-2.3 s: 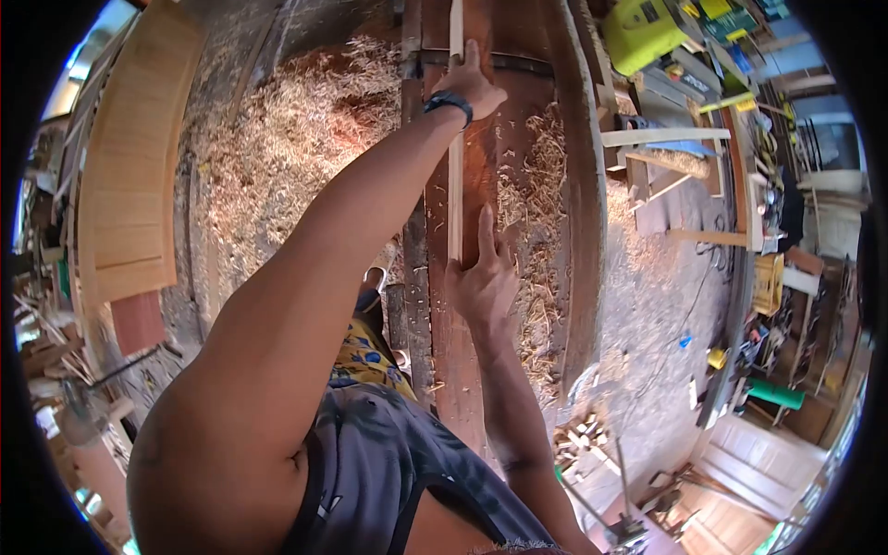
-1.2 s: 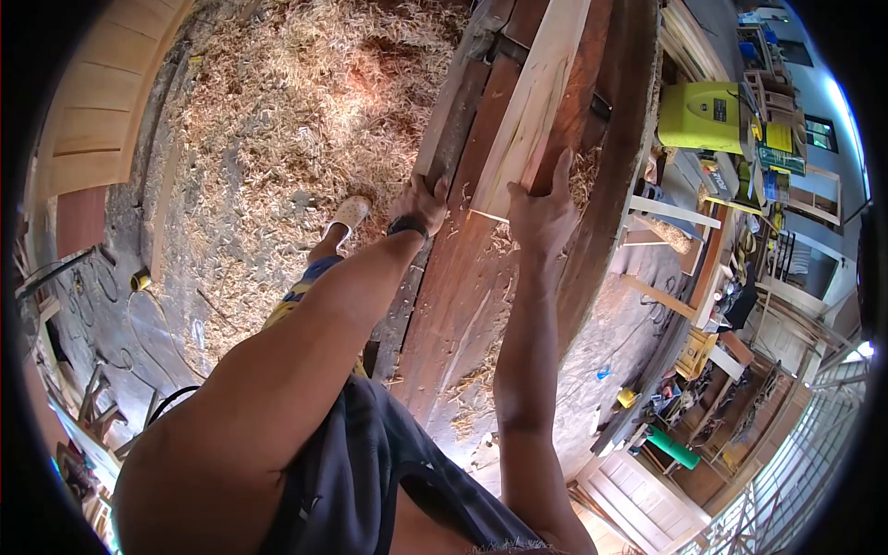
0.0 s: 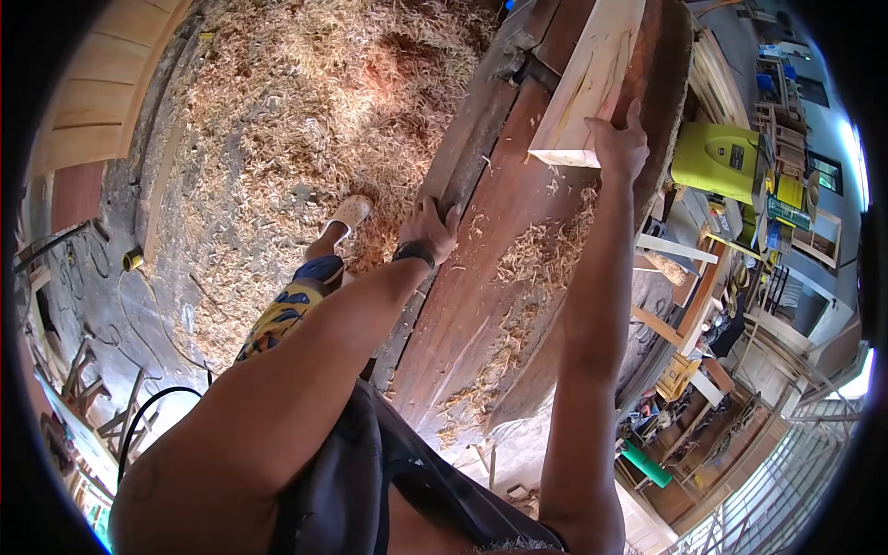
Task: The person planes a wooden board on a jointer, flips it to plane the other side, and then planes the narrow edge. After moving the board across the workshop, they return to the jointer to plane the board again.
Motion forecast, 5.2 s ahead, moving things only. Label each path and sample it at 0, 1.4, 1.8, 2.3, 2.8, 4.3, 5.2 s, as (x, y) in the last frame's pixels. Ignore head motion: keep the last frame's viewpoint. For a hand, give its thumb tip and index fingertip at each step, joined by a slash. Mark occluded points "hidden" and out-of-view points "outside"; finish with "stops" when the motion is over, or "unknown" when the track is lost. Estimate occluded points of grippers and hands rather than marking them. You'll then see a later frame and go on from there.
pale wooden board with reddish edges: (599, 72) (613, 20) (610, 3) (595, 37) (535, 212) outside (421, 446)
left hand: (454, 208)/(431, 203) (455, 208)/(432, 202) (454, 209)/(432, 200) (438, 188)/(414, 185) (408, 313)/(392, 287) outside/(361, 550) (365, 478)/(365, 474)
right hand: (590, 120)/(636, 102) (614, 42)/(651, 32) (603, 25)/(645, 16) (588, 107)/(629, 94) (457, 364)/(520, 331) outside (420, 494)/(424, 478)

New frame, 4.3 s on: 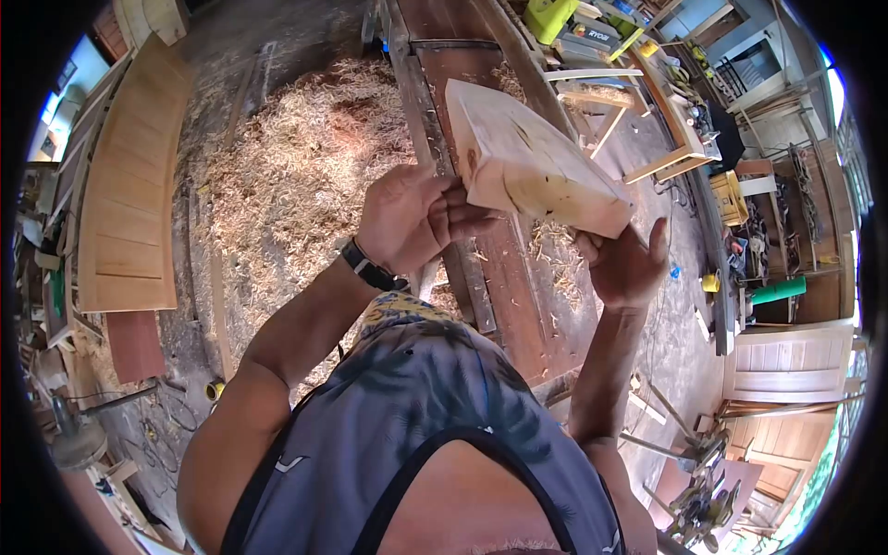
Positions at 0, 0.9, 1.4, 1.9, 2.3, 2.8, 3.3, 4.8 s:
pale wooden board with reddish edges: (524, 155) (502, 187) (504, 195) (496, 154) (497, 117) (490, 94) (484, 74) (467, 55)
left hand: (423, 160)/(485, 183) (490, 267)/(495, 287) (545, 223)/(500, 203) (529, 186)/(484, 146) (517, 149)/(488, 109) (511, 123)/(482, 86) (508, 105)/(478, 71) (495, 66)/(469, 42)
right hand: (668, 221)/(600, 193) (560, 277)/(553, 266) (531, 319)/(561, 275) (515, 276)/(537, 233) (510, 232)/(525, 191) (504, 198)/(519, 158) (500, 174)/(511, 138) (488, 121)/(497, 94)

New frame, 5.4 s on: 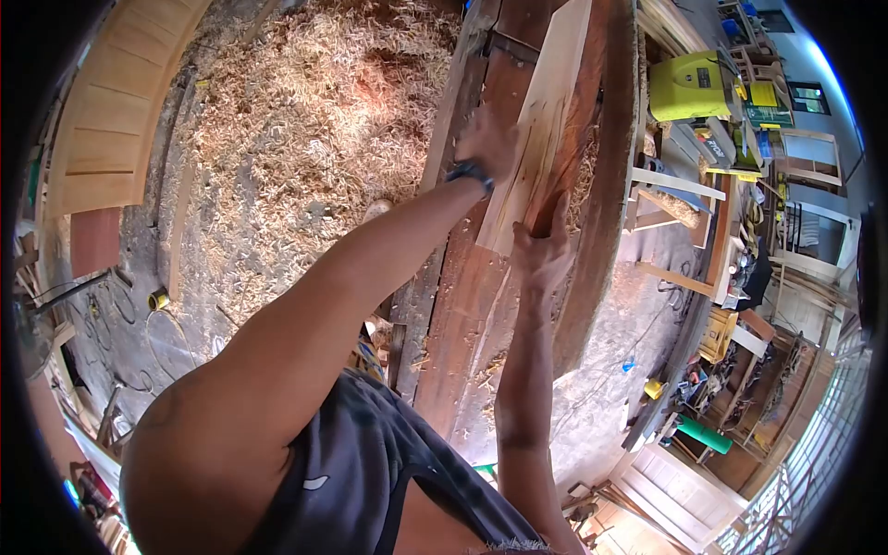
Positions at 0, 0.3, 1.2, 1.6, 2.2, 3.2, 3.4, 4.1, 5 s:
pale wooden board with reddish edges: (551, 125) (552, 115) (555, 74) (558, 49) (561, 33) (563, 10) (563, 5) outside outside
left hand: (516, 127)/(489, 107) (453, 161)/(430, 167) stops
right hand: (527, 229)/(568, 194) (525, 209)/(571, 178) (550, 135)/(590, 108) (559, 100)/(595, 78) (564, 69)/(598, 50) (569, 31)/(600, 18) (569, 26)/(599, 13) (569, 13)/(597, 2) outside

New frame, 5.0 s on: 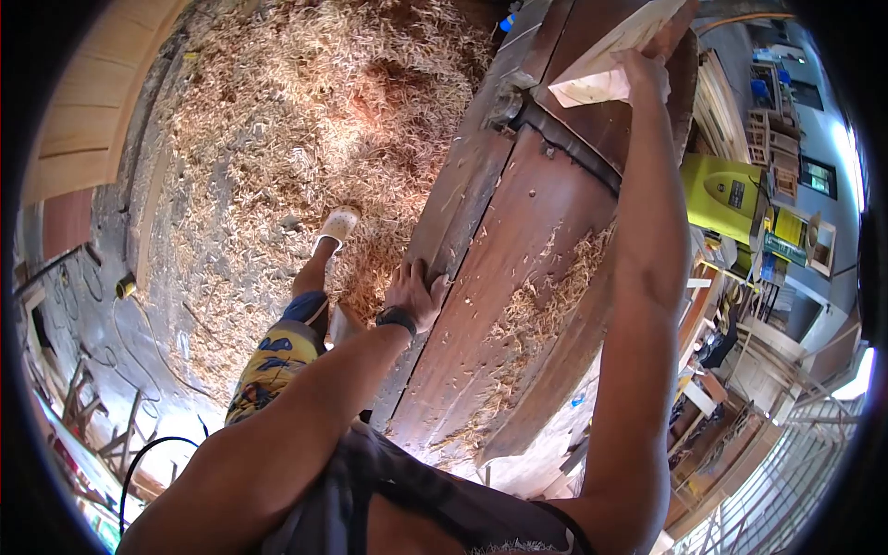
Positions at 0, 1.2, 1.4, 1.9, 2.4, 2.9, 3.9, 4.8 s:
pale wooden board with reddish edges: (620, 53) (241, 308) (224, 364) (232, 437) (203, 451) (165, 447) hidden (193, 520)
left hand: (443, 277)/(420, 261) (216, 252)/(220, 251) (220, 314)/(219, 315) (253, 414)/(243, 404) (250, 482)/(239, 469) (277, 476)/(279, 469) (293, 514)/(295, 513) (283, 531)/(283, 530)
right hand: (617, 55)/(663, 61) (265, 382)/(264, 373) (242, 425)/(240, 415) (215, 464)/(215, 452) (187, 459)/(190, 451) (151, 452)/(153, 442) (170, 474)/(170, 465) (181, 528)/(184, 525)

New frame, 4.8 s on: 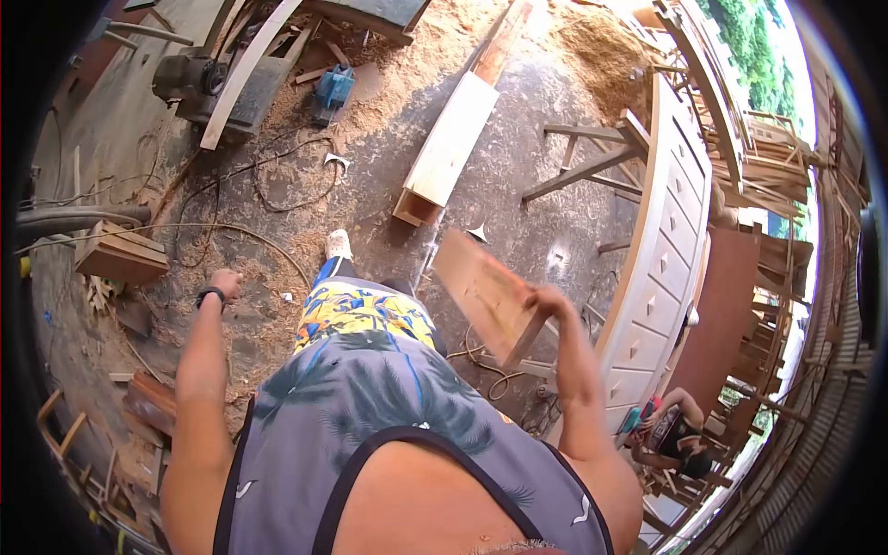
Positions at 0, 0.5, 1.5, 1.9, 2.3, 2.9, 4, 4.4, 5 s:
pale wooden board with reddish edges: (486, 294) (543, 141) (469, 138) (440, 125) stops
dark brown board with an orange streak: (150, 402) (150, 402) (150, 402) (150, 402) (150, 402) (150, 402) (170, 415) (178, 402) (174, 419)
left hand: (241, 275)/(241, 281) (280, 322)/(280, 327) (337, 400)/(333, 404) (335, 408)/(331, 407) (330, 471)/(333, 468) (318, 472)/(319, 471) (194, 456)/(204, 458) (191, 441)/(203, 442) (189, 457)/(206, 458)
right hand: (531, 314)/(522, 299) (561, 133)/(558, 123) (425, 158)/(431, 148) (343, 270)/(341, 251) (358, 281)/(351, 273) (259, 364)/(263, 351) (264, 465)/(272, 460) (265, 476)/(276, 471) (244, 474)/(253, 467)

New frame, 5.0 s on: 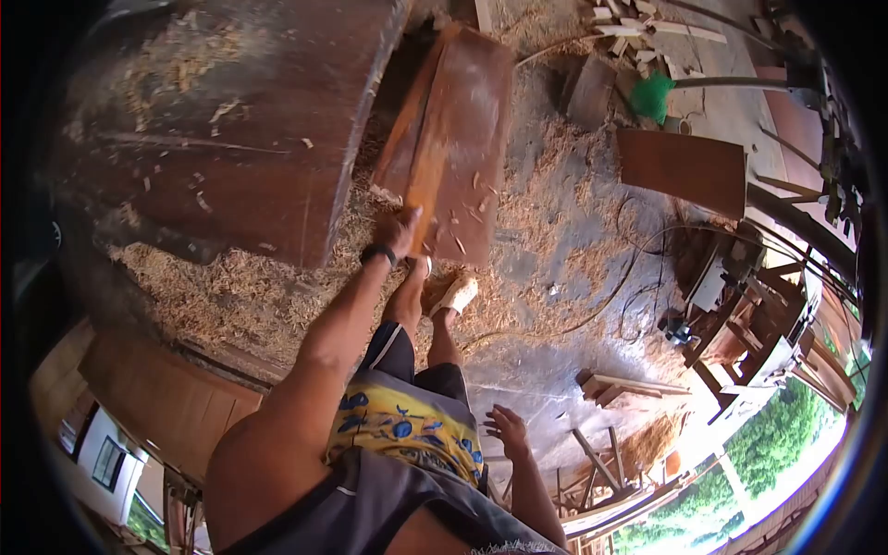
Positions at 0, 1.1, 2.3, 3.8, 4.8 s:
dark brown board with an orange streak: (461, 146) (493, 262) (439, 234) (184, 69) (145, 99)
left hand: (420, 206)/(404, 231) (511, 314)/(503, 312) (480, 490)/(437, 434) (81, 123)/(72, 143) (68, 141)/(62, 138)
right hand: (496, 409)/(493, 405) (588, 339)/(567, 330) (533, 442)/(539, 365) (141, 213)/(128, 167) (111, 237)/(102, 186)

